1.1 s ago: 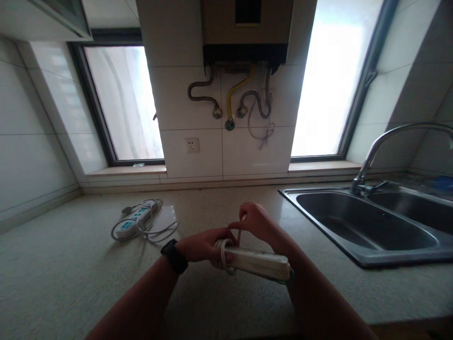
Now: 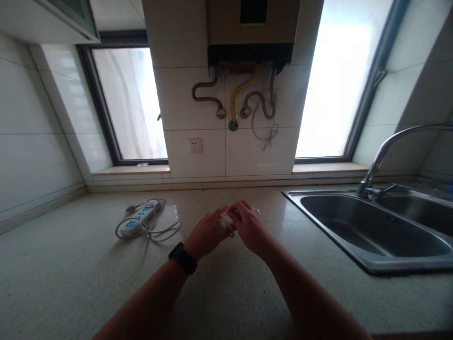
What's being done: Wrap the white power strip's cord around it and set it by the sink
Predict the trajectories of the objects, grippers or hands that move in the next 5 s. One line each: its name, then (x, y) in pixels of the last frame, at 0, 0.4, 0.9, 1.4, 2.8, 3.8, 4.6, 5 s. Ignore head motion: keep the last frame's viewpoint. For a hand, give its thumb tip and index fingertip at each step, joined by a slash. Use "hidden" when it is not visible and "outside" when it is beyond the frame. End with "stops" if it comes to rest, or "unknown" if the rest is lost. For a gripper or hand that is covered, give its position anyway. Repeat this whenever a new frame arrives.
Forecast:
white power strip with cord: (230, 222) (223, 210) stops
left hand: (233, 229)/(232, 209) (221, 215)/(218, 208) (222, 212)/(219, 209) (224, 215)/(220, 211) (225, 216)/(220, 210) (220, 213)/(219, 212) (221, 212)/(218, 210) (220, 210)/(217, 209)
right hand: (230, 213)/(229, 214) (222, 231)/(221, 205) (225, 215)/(223, 201) (228, 215)/(227, 200) (229, 217)/(229, 205) (229, 215)/(225, 199) (227, 213)/(225, 207) (228, 212)/(226, 209)

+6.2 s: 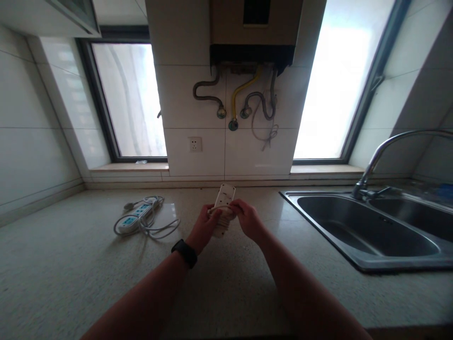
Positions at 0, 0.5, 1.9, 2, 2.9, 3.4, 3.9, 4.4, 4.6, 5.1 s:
white power strip with cord: (223, 209) (225, 209) (220, 204) (224, 206) (220, 203) (215, 205) (215, 203) (217, 201) (220, 205) (221, 208)
left hand: (220, 210)/(217, 207) (222, 209)/(218, 205) (216, 206)/(213, 202) (217, 207)/(215, 203) (212, 204)/(212, 202) (211, 203)/(221, 207) (213, 205)/(218, 209) (214, 208)/(215, 205) (218, 214)/(216, 204) (221, 212)/(224, 214)
right hand: (231, 207)/(229, 208) (233, 206)/(230, 207) (232, 204)/(227, 205) (233, 204)/(230, 209) (226, 215)/(225, 206) (227, 217)/(224, 208) (232, 219)/(227, 210) (236, 223)/(234, 212) (236, 227)/(232, 214) (227, 223)/(232, 221)

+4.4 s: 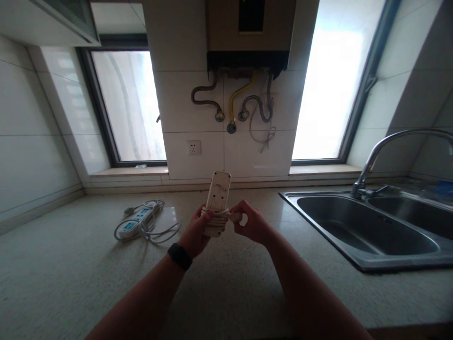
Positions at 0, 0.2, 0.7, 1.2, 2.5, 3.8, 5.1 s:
white power strip with cord: (217, 204) (220, 208) (221, 211) (222, 210) (217, 210) (212, 215) (216, 224)
left hand: (215, 212)/(215, 208) (218, 218)/(216, 208) (221, 215)/(225, 217) (226, 221)/(225, 214) (219, 213)/(218, 210) (221, 216)/(218, 212) (218, 212)/(224, 222)
right hand: (237, 226)/(234, 215) (237, 230)/(232, 217) (227, 226)/(233, 223) (231, 224)/(235, 224) (220, 231)/(230, 221) (207, 248)/(219, 231) (232, 220)/(230, 207)

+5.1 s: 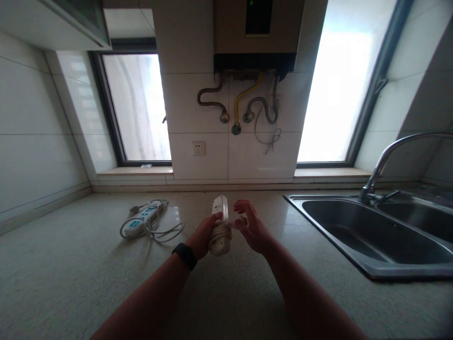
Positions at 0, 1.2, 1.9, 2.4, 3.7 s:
white power strip with cord: (220, 225) (228, 221) (226, 221) (226, 221) (234, 215)
left hand: (222, 213)/(229, 223) (218, 216)/(217, 206) (217, 213)/(216, 210) (218, 213)/(218, 211) (225, 245)/(225, 245)
right hand: (237, 221)/(235, 209) (230, 226)/(236, 225) (231, 223)/(231, 219) (230, 224)/(230, 221) (237, 218)/(238, 215)

